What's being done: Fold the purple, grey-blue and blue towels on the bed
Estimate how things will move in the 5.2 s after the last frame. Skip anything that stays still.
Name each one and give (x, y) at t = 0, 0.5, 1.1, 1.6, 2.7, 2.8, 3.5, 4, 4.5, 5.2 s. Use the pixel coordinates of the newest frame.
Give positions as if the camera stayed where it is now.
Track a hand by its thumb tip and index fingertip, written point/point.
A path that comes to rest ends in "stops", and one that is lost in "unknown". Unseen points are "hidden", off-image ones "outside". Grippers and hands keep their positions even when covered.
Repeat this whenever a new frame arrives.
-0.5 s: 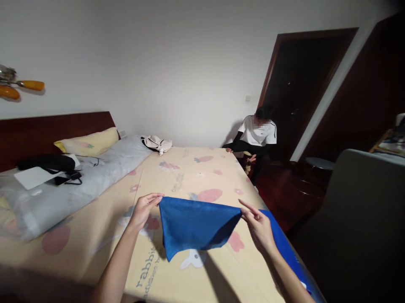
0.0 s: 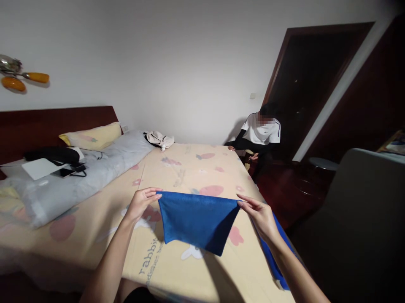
blue towel: (197, 220) (196, 217) (198, 183) (199, 215) (200, 248) (200, 248) (199, 241) (200, 237) stops
left hand: (162, 196)/(162, 191) (165, 191)/(163, 190) (174, 165)/(173, 166) (174, 229)/(174, 232) (175, 238)/(175, 242) (176, 223)/(177, 225) (182, 209)/(180, 206) (180, 207)/(182, 209) (178, 205)/(181, 205) (190, 222)/(190, 212)
right hand: (238, 203)/(236, 197) (234, 195)/(235, 198) (226, 165)/(226, 168) (232, 234)/(229, 236) (229, 259)/(226, 256) (227, 245)/(224, 242) (221, 214)/(219, 214) (223, 219)/(219, 215) (220, 221)/(216, 212) (203, 232)/(206, 220)

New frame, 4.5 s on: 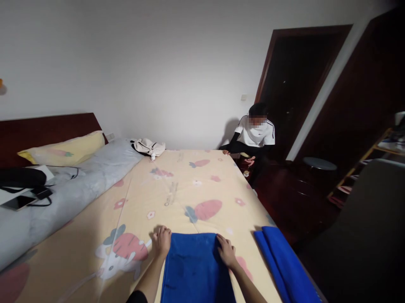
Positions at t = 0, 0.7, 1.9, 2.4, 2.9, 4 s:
blue towel: (197, 271) (196, 277) (198, 292) (198, 296) (198, 298) (197, 284)
left hand: (170, 232)/(173, 231) (184, 256)/(184, 241) outside outside outside outside
right hand: (221, 248)/(215, 235) (202, 268)/(204, 249) outside outside outside outside

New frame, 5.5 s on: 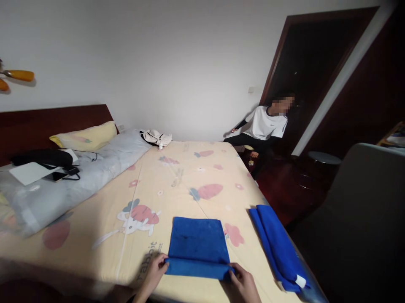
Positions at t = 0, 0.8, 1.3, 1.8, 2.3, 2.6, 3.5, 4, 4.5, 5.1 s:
blue towel: (198, 248) (198, 248) (198, 249) (198, 248) (197, 245) (198, 244) (198, 244) (196, 258) stops
left hand: (168, 261)/(169, 261) (186, 273)/(190, 264) (163, 279)/(175, 266) (163, 270)/(170, 265) (168, 253)/(171, 246) (174, 252)/(179, 245) (166, 262)/(176, 254) (165, 261)/(168, 254) (189, 276)/(197, 260) (166, 273)/(175, 257)
right hand: (229, 268)/(226, 268) (208, 274)/(204, 269) (229, 283)/(221, 269) (230, 276)/(226, 269) (224, 253)/(223, 249) (218, 257)/(216, 248) (224, 265)/(218, 257) (223, 265)/(223, 254) (198, 277)/(193, 263) (223, 275)/(218, 262)

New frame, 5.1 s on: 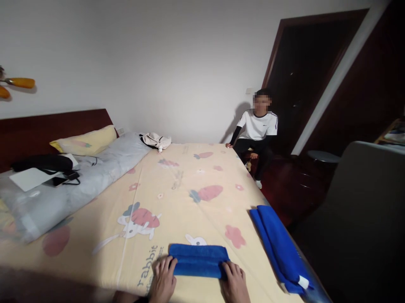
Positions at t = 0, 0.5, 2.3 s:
blue towel: (198, 261) (196, 247) (215, 260)
left hand: (167, 278)/(176, 261) (170, 245)/(174, 238) unknown
right hand: (226, 278)/(220, 265) (224, 249)/(219, 240) (228, 246)/(224, 238)

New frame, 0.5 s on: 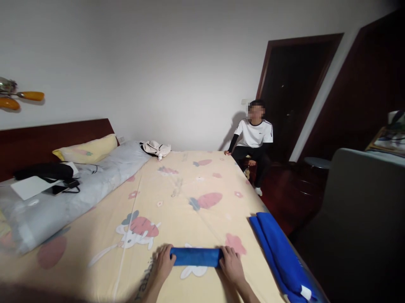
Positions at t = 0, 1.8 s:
blue towel: (196, 257) (215, 267)

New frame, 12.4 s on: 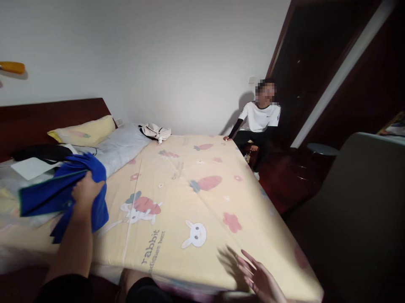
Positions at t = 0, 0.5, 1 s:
pile of royal blue towels: (68, 190) (102, 213) (102, 212)
left hand: (106, 182)/(99, 181) (115, 225)/(115, 223) (118, 221)/(115, 220)
right hand: (253, 261)/(241, 251) (254, 265)/(245, 259) (257, 265)/(248, 261)

